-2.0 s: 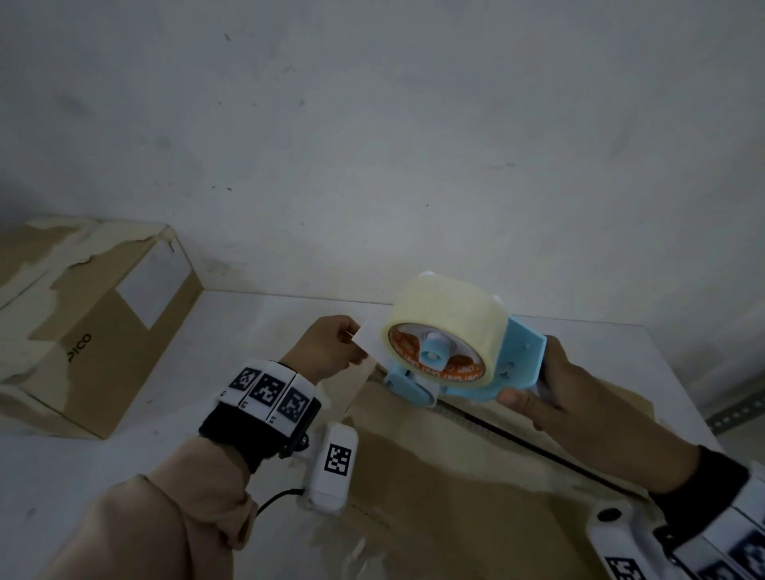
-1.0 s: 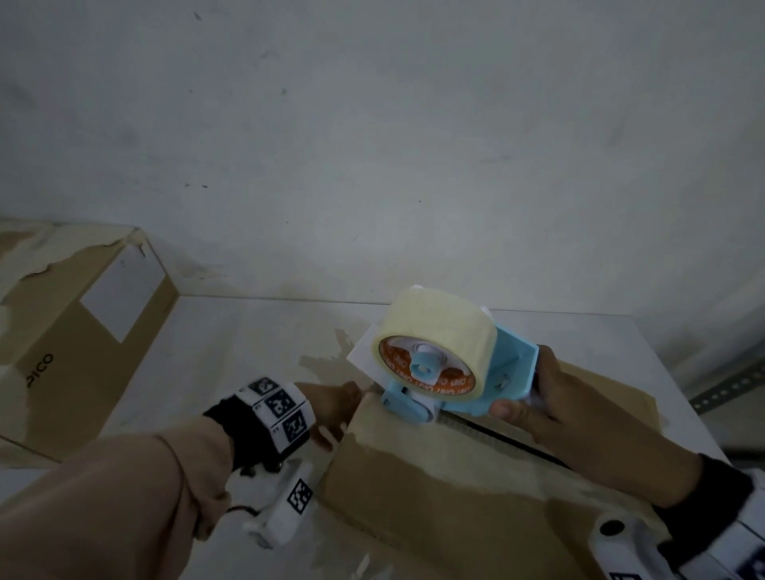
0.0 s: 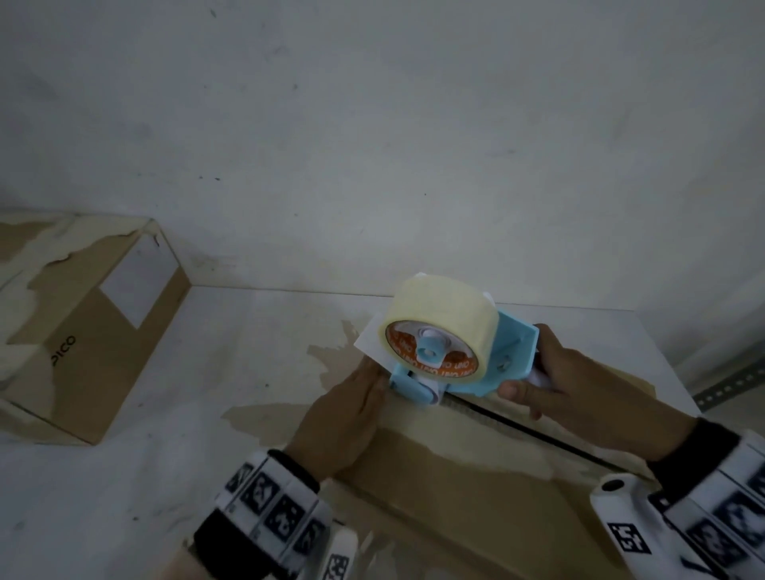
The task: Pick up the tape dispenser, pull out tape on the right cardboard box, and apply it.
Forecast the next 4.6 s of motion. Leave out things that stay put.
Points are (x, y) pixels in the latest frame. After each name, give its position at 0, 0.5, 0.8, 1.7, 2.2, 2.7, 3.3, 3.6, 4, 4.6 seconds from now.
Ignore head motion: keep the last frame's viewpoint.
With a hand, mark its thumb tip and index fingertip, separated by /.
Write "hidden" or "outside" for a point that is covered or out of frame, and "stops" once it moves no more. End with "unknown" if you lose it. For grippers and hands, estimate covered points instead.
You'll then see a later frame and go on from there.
blue tape dispenser with clear tape roll: (454, 344) (440, 330) (443, 329) (555, 390) (544, 388) (626, 437) (683, 483) (682, 480) (664, 459) (700, 472)
brown cardboard box with torn centre seam: (490, 466) (472, 475) (474, 474) (487, 481) (487, 489) (479, 487) (469, 463) (485, 461) (478, 438) (475, 413)
left hand: (386, 377)/(395, 351) (376, 351)/(368, 329) (387, 354)/(385, 341) (373, 354)/(385, 322) (415, 370)/(418, 338) (416, 368)/(406, 332) (393, 351)/(389, 323) (563, 512)/(519, 427) (600, 572)/(531, 418) (571, 520)/(496, 385)
right hand: (490, 387)/(498, 345) (468, 370)/(484, 331) (469, 375)/(483, 333) (579, 438)/(589, 400) (568, 433)/(589, 392) (643, 486)/(657, 436) (729, 574)/(701, 476) (726, 572)/(708, 486) (702, 541)/(682, 459) (715, 550)/(737, 490)

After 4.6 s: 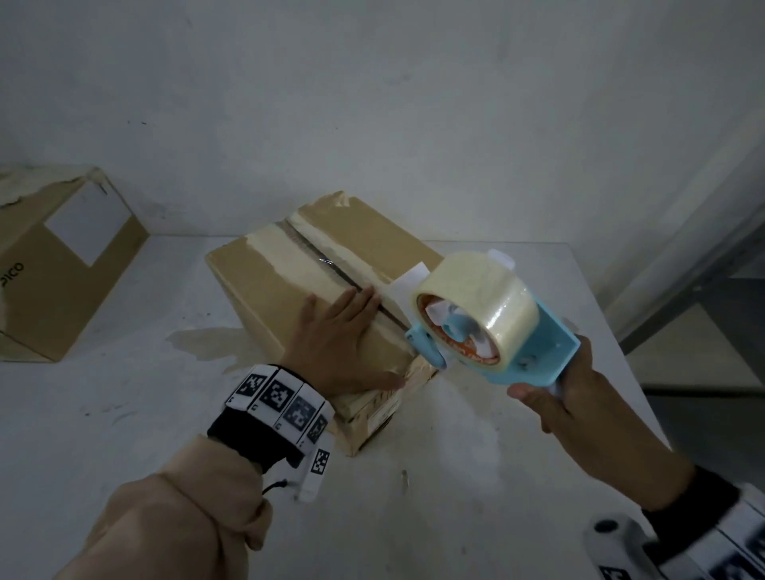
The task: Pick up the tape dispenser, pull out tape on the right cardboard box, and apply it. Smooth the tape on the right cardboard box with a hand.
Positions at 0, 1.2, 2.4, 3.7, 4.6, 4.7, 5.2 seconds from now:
blue tape dispenser with clear tape roll: (493, 323) (519, 394) (501, 380) stops
brown cardboard box with torn centre seam: (335, 299) (353, 299) (345, 291) (294, 283) (301, 285) stops
left hand: (407, 379)/(380, 288) (404, 380)/(386, 292) (406, 386)/(424, 344) (270, 265)/(281, 275) (281, 246)/(294, 218) (284, 241)/(306, 221) (293, 231)/(290, 197)
right hand: (507, 387)/(538, 344) (516, 450)/(549, 396) (500, 449)/(523, 407) (310, 352)/(304, 322) (306, 346)/(302, 328) (305, 347)/(301, 323) (308, 340)/(301, 320)

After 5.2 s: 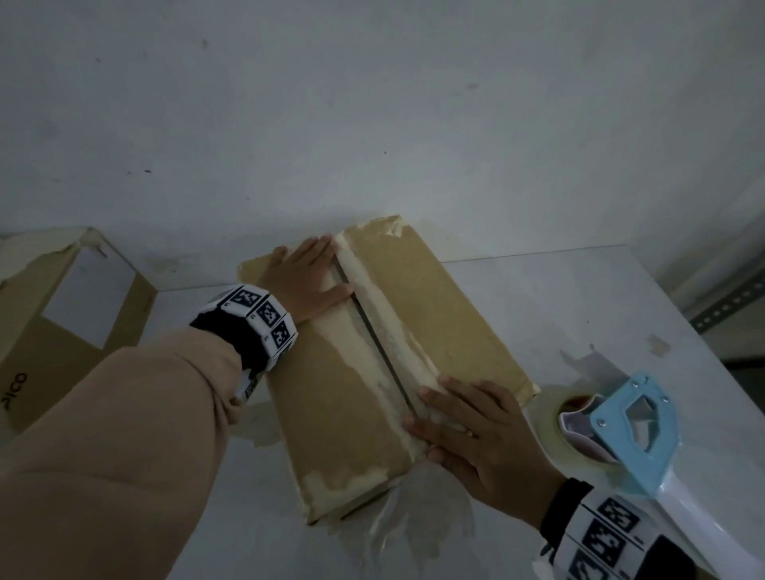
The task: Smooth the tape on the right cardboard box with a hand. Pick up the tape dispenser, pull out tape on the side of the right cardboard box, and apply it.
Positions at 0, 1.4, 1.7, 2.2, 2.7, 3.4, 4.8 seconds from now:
blue tape dispenser with clear tape roll: (619, 433) (619, 433) (619, 433) (619, 433) (619, 433) (654, 400) (483, 345)
brown cardboard box with torn centre seam: (382, 353) (387, 369) (405, 385) (430, 374) (437, 363) (433, 364) (375, 456)
left hand: (351, 284)/(337, 240) (416, 455)/(394, 431) (401, 475)/(396, 433) (398, 428)/(369, 348) (375, 361)/(320, 323) (373, 368)/(325, 331) (350, 387)/(357, 407)
right hand: (423, 439)/(406, 412) (428, 429)/(417, 402) (420, 469)/(422, 438) (454, 431)/(461, 387) (615, 463)/(648, 441) (691, 472)/(708, 427) (559, 498)/(501, 365)

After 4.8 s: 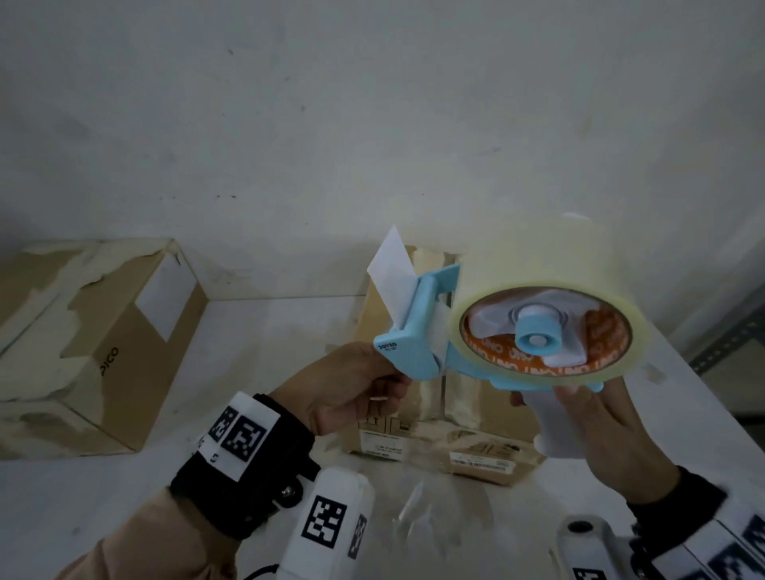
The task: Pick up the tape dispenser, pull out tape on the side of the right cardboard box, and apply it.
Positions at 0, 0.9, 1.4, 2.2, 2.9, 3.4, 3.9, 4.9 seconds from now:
blue tape dispenser with clear tape roll: (514, 321) (457, 343) (441, 352) (416, 364) (415, 371) (386, 347) (534, 398) (744, 472)
brown cardboard box with torn centre seam: (436, 389) (436, 389) (436, 389) (436, 389) (436, 362) (459, 351) (441, 354) (521, 371)
left hand: (408, 354)/(419, 362) (367, 372)/(382, 375) (328, 366)/(336, 382) (331, 387)/(333, 403) (350, 387)/(361, 404) (333, 366)/(345, 381) (348, 350)/(345, 384) (436, 385)/(394, 351)
right hand: (574, 386)/(526, 339) (523, 380)/(518, 316) (503, 396)/(494, 317) (469, 415)/(464, 329) (471, 417)/(469, 327) (418, 389)/(430, 310) (573, 456)/(569, 365) (694, 516)/(725, 432)

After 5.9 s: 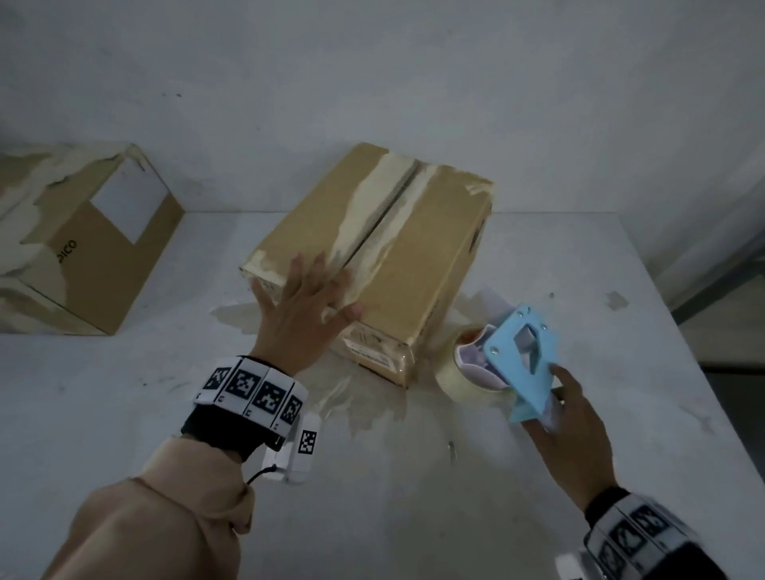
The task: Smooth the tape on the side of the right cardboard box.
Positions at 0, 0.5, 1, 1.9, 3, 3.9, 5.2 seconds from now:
blue tape dispenser with clear tape roll: (504, 362) (434, 365) stops
brown cardboard box with torn centre seam: (377, 254) (344, 250) (329, 246) (283, 245) (290, 249) (286, 240) (303, 241)
left hand: (368, 307)/(350, 263) (314, 288)/(318, 252) (310, 286)/(319, 250) (308, 297)/(327, 277) (251, 308)/(264, 271) (229, 306)/(233, 277) (245, 291)/(247, 262)
right hand: (514, 413)/(547, 368) (505, 402)/(519, 365) (353, 374)/(421, 319) (323, 297)/(361, 291) (416, 333)/(406, 290) (403, 320)/(415, 292) (425, 310)/(419, 294)

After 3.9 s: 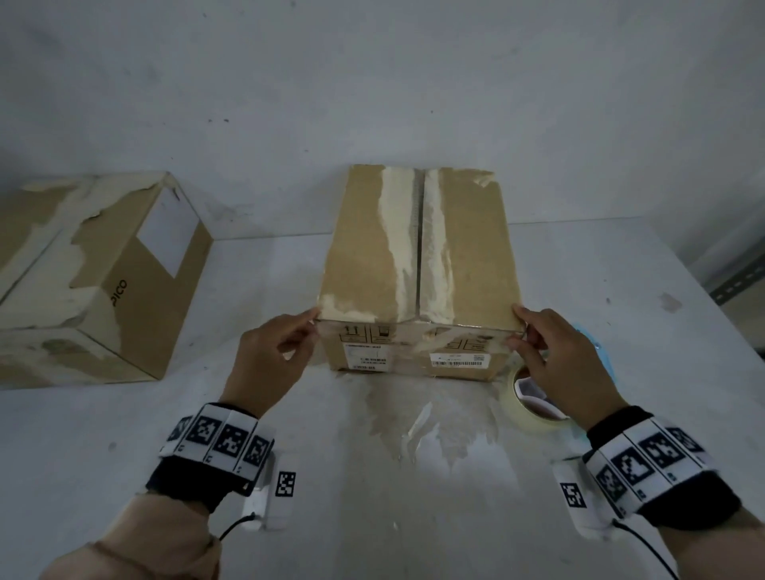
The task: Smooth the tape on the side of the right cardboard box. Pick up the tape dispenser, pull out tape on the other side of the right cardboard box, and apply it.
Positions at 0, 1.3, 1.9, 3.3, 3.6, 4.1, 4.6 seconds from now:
blue tape dispenser with clear tape roll: (544, 392) (544, 392) (544, 392) (544, 392) (544, 392) (544, 392) (614, 378)
left hand: (317, 340)/(318, 308) (327, 322)/(326, 291) (326, 324)/(324, 294) (389, 324)/(377, 311) (371, 308)/(365, 300) (382, 289)/(373, 263) (405, 304)/(373, 273)
right hand: (510, 341)/(511, 311) (522, 329)/(513, 313) (508, 314)/(513, 313) (457, 337)/(452, 313) (483, 345)/(486, 303) (565, 391)/(602, 364) (599, 408)/(621, 368)

